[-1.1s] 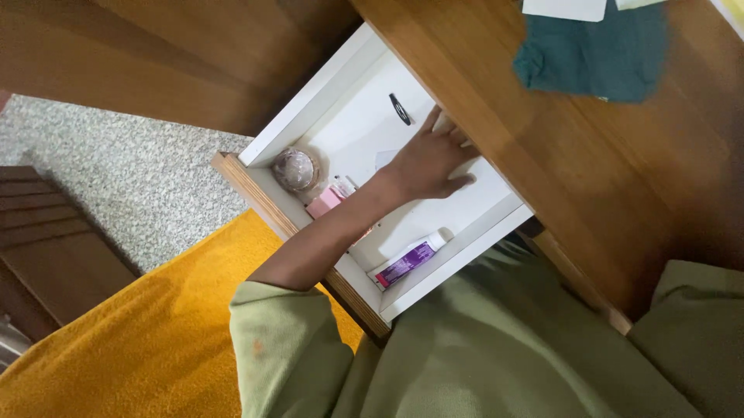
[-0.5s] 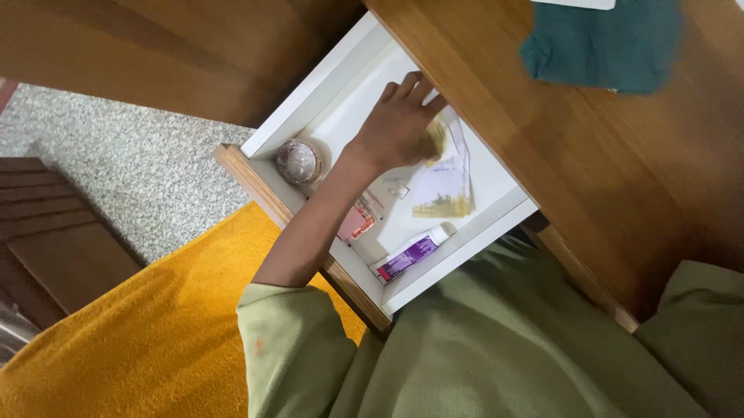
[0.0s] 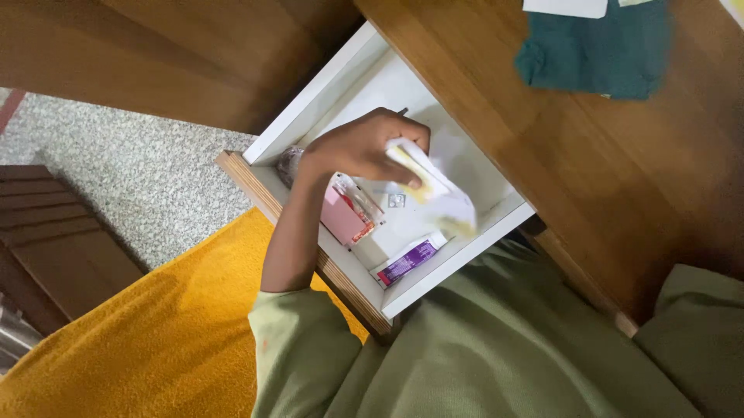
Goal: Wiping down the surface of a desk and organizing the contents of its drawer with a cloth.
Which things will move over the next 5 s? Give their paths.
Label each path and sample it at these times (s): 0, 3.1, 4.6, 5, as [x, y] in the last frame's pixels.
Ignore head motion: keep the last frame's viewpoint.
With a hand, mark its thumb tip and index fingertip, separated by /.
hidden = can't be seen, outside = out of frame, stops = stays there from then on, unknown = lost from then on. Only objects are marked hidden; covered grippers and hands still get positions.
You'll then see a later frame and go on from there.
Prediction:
white and yellow papers: [432, 188] [700, 45] stops
plastic-wrapped stack of bangles: [288, 164] [288, 164] [301, 173] [299, 178]
left hand: [412, 186]/[413, 166] [390, 152]/[384, 117] [337, 198]/[321, 160] [304, 191]/[300, 155]

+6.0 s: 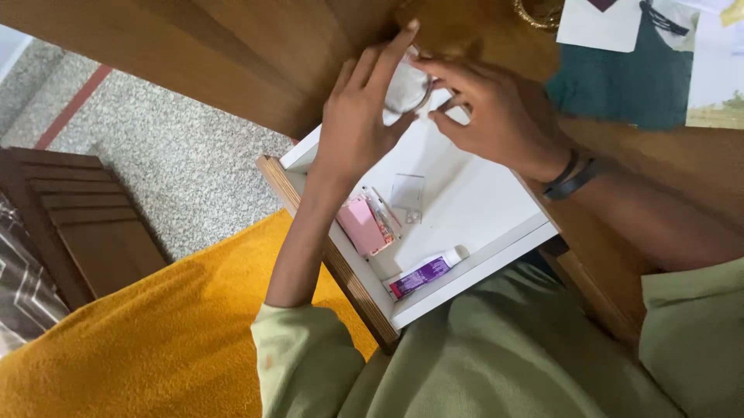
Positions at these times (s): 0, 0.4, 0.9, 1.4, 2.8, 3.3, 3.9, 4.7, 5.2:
plastic-wrapped stack of bangles: [406, 86] [471, 18] [466, 45] stops
bundle of pink packets: [367, 223] [367, 223] [367, 223] [368, 225] [349, 136] [375, 159] [381, 154] [370, 141] [352, 125]
left hand: [411, 117]/[412, 32] [465, 51]/outside [381, 139]/[379, 118] [359, 232]/[347, 188] [355, 158]/[328, 147] [366, 162]/[362, 154] [373, 159]/[366, 142] [364, 151]/[355, 139] [327, 134]/[337, 131]
right hand: [428, 115]/[417, 66] [487, 52]/[490, 31] [430, 119]/[416, 92] [382, 221]/[364, 190] [350, 151]/[345, 127] [398, 153]/[379, 143] [398, 152]/[384, 139] [373, 151]/[372, 138] [356, 131]/[338, 103]

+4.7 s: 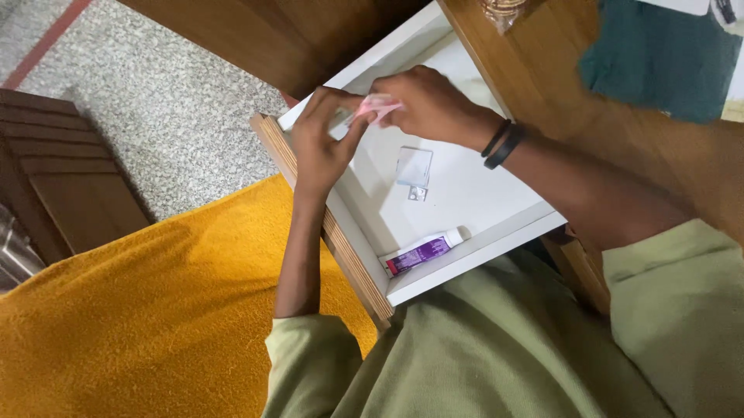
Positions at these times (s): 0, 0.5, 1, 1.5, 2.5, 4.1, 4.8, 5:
bundle of pink packets: [377, 109] [360, 89] [566, 42] [568, 68] stops
small clear plastic packet: [414, 171] [414, 171] [414, 171] [420, 180] [402, 180] hidden [651, 33] [651, 33]
purple and white tube: [421, 253] [421, 253] [421, 253] [421, 253] [545, 188] hidden [675, 170] [675, 170]
dark teal cloth: [657, 63] [657, 63] [657, 63] [657, 63] [657, 63] [645, 151] [475, 154] [466, 114]
left hand: [371, 120]/[363, 106] [332, 98]/[343, 95] [388, 145]/[385, 128] [407, 197]/[423, 142] [406, 187]/[410, 177] [570, 91]/[608, 20] [383, 52]/[378, 21] [381, 52]/[375, 28]
right hand: [380, 121]/[380, 106] [365, 97]/[346, 63] [553, 65]/outside [472, 162]/[460, 127] [581, 206]/[576, 192] [660, 229]/[686, 205] [438, 163]/[463, 108] [437, 103]/[478, 46]

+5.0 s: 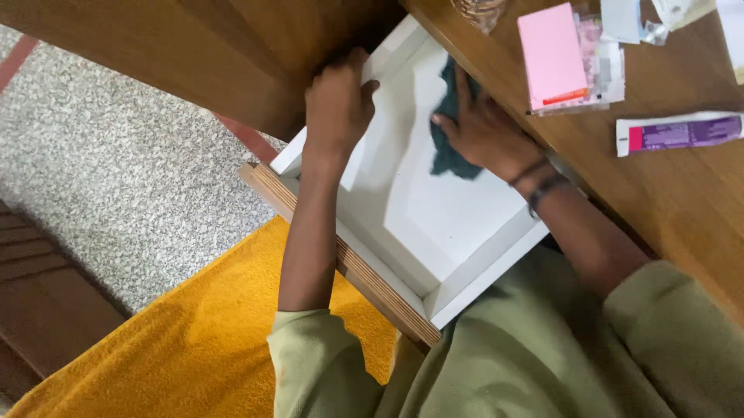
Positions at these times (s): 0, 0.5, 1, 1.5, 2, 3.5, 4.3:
dark teal cloth: [458, 125] [445, 114] [447, 128] [500, 194] [479, 174] [380, 155] [258, 148]
left hand: [375, 84]/[366, 62] [371, 86]/[369, 67] [378, 86]/[380, 65] [382, 83]/[384, 57] [381, 84]/[380, 60] [340, 52]/[358, 52] [190, 183]/[226, 157]
right hand: [436, 121]/[463, 61] [413, 125]/[421, 93] [418, 171]/[402, 133] [472, 191]/[513, 146] [483, 188]/[490, 174] [354, 193]/[332, 174] [297, 138]/[276, 127]

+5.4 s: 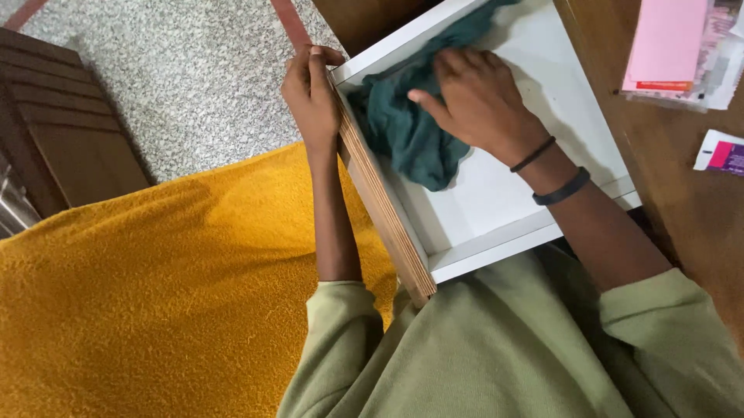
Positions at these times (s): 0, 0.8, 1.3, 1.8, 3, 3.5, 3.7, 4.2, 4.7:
dark teal cloth: [416, 116] [437, 208] outside outside outside stops
black zip case: hidden hidden hidden hidden hidden hidden hidden outside [458, 106]
left hand: [314, 49]/[336, 57] [317, 48]/[335, 62] [344, 35]/[358, 47] outside [513, 39]/[527, 43] [504, 33]/[534, 35] [513, 28]/[532, 34] outside/[571, 5] [412, 101]/[410, 102]
right hand: [415, 99]/[442, 71] [434, 246]/[451, 244] outside outside unknown

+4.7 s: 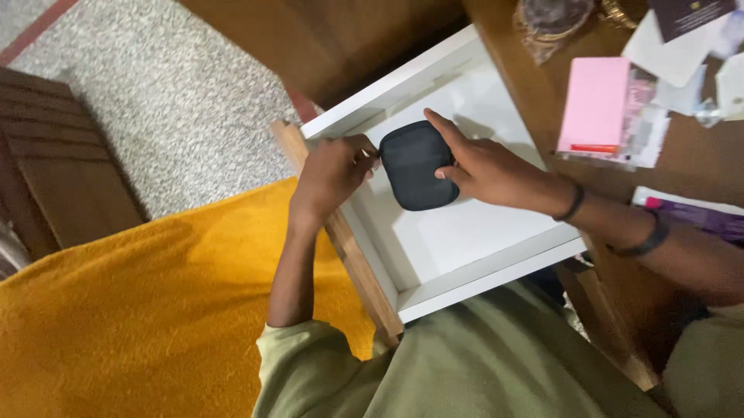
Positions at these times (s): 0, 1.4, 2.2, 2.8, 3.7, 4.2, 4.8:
plastic-wrapped stack of bangles: [552, 20] [545, 30] [389, 229] [398, 242] [414, 262] stops
bundle of pink packets: [607, 111] [607, 111] [607, 111] [607, 111] [600, 128] [602, 129] [644, 116]
black zip case: [418, 165] [369, 162] stops
left hand: [377, 159]/[376, 159] [343, 110]/[340, 118] [320, 108]/[324, 103] [332, 107]/[334, 110] [327, 110]/[334, 112] [332, 112]/[336, 112] [563, 160]/[578, 107]
right hand: [441, 174]/[431, 109] [567, 54]/[561, 20] [401, 245]/[378, 221] [404, 230]/[394, 221] [595, 181]/[572, 88] [597, 165]/[605, 70] [670, 110]/[681, 68]

